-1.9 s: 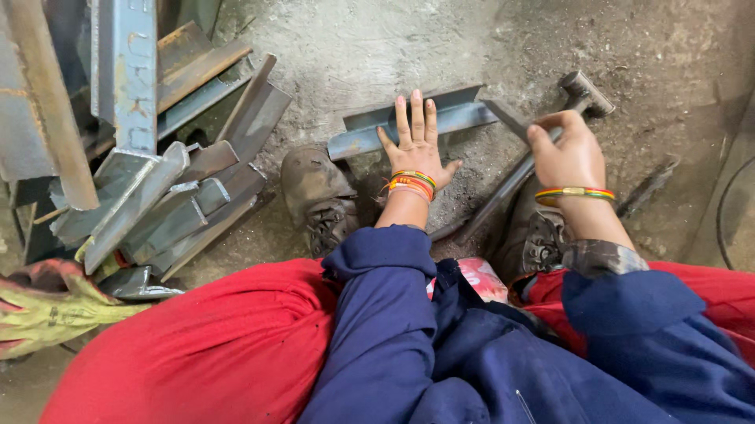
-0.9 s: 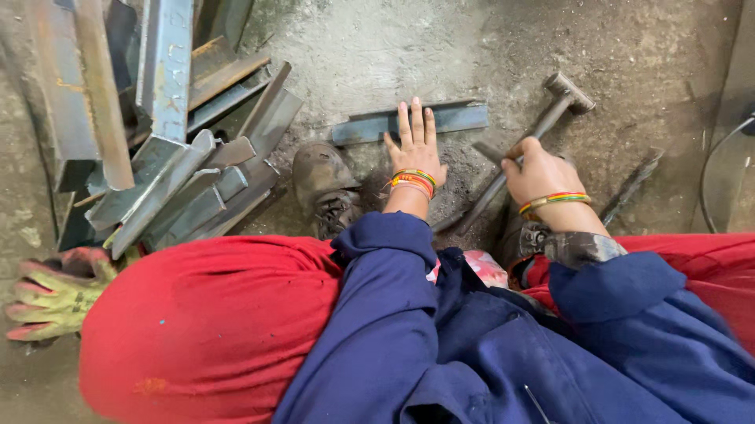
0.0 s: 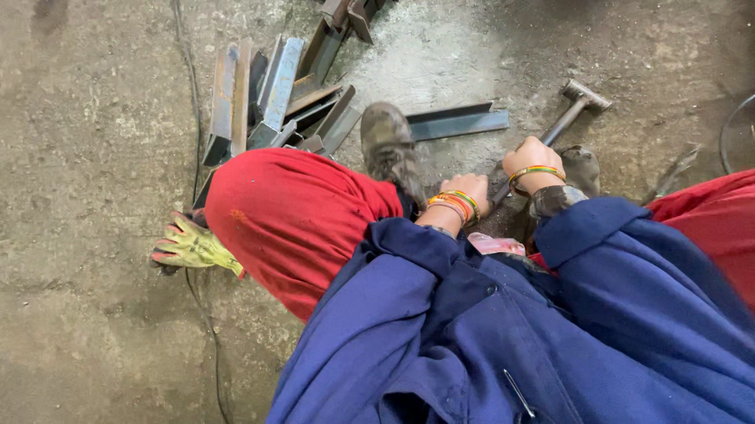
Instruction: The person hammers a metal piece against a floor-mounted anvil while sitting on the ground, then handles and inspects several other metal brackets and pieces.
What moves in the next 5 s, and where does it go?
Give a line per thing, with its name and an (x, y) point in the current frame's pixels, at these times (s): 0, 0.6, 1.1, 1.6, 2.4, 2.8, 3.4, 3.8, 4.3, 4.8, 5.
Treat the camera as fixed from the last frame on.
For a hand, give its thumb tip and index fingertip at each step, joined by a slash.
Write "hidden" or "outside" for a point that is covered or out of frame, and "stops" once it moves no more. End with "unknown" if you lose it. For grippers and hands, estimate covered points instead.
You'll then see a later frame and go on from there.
steel chisel: hidden hidden (465, 94) (481, 93) (498, 93) (501, 90) (500, 97) (499, 90) (499, 91) (498, 92) (469, 86)
metal-handled hammer: (550, 137) (550, 137) (538, 142) (540, 138) (595, 88) (542, 122) (591, 97) (551, 104) (555, 100) (570, 99) (624, 93)
left hand: (486, 205)/(481, 189) (505, 167)/(500, 143) (480, 91)/(470, 86) (492, 94)/(488, 80) (503, 96)/(504, 81) (503, 97)/(502, 81) (500, 102)/(503, 85) (502, 101)/(503, 83) (500, 101)/(502, 84) (500, 103)/(501, 86) (484, 90)/(479, 77)
right hand: (514, 155)/(525, 152) (501, 131)/(521, 134) (520, 158)/(544, 156) (515, 159)/(544, 149) (563, 118)/(576, 116) (533, 155)/(548, 152) (553, 133)/(569, 140) (534, 142)/(548, 144) (532, 144)/(546, 150) (550, 133)/(554, 143) (590, 118)/(590, 129)

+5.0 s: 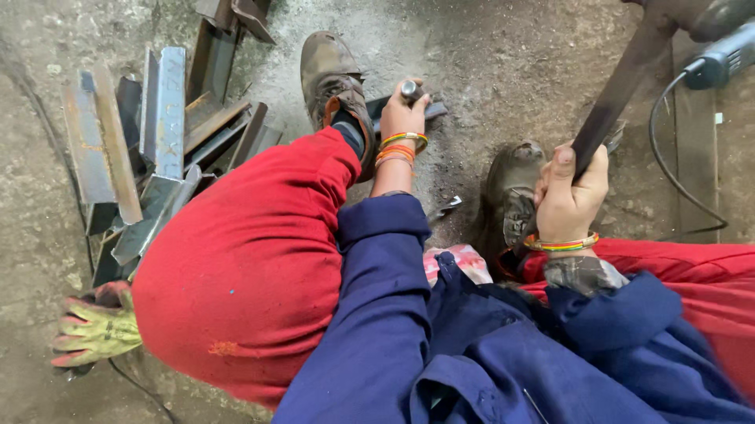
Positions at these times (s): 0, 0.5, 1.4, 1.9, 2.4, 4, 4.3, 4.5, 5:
steel chisel: (410, 92) (436, 93) (432, 82) (442, 83) (438, 84) (447, 87) (444, 89) (445, 93) (429, 81)
metal-handled hammer: (602, 118) (586, 113) (632, 102) (614, 101) (517, 105) (573, 96) (484, 141) (532, 109) (632, 96)
left hand: (428, 96)/(419, 81) (443, 101)/(437, 82) (441, 90)/(430, 70) (446, 95)/(436, 80) (444, 96)/(438, 79) (450, 96)/(447, 78) (450, 97)/(446, 81) (445, 101)/(445, 84) (438, 92)/(426, 73)
right hand: (566, 151)/(564, 158) (553, 158)/(552, 158) (597, 150)/(583, 153) (580, 158)/(564, 160) (507, 148)/(514, 157) (572, 140)/(551, 149) (511, 161)/(514, 172) (532, 153)/(531, 163) (630, 135)/(595, 152)

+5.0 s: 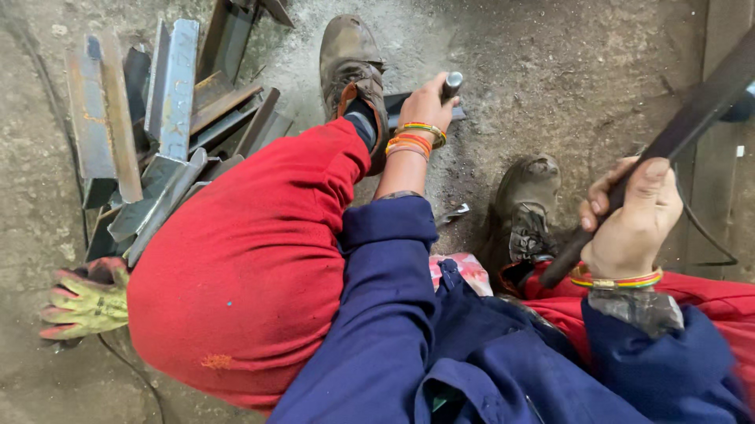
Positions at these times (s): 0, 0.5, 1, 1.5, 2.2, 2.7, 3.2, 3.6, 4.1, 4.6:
steel chisel: (449, 86) (448, 88) (458, 94) (455, 100) (463, 94) (471, 91) (448, 71) (465, 84) (424, 92) (403, 148)
metal-handled hammer: (678, 132) (665, 137) (539, 126) (531, 133) (506, 146) (523, 143) (613, 118) (632, 128) (560, 122) (515, 158)
left hand: (458, 98)/(447, 77) (458, 101)/(447, 83) (461, 105)/(458, 85) (461, 105)/(462, 87) (472, 100)/(468, 82) (469, 104)/(472, 84) (459, 85)/(456, 67) (469, 96)/(465, 76) (443, 96)/(438, 78) (424, 134)/(417, 136)
right hand: (673, 172)/(627, 183) (637, 187)/(603, 187) (538, 169)/(532, 185) (526, 176)/(524, 188) (519, 175)/(528, 184) (520, 181)/(526, 190) (598, 149)/(573, 172) (598, 177)/(574, 183) (547, 155)/(537, 178) (480, 190)/(483, 178)

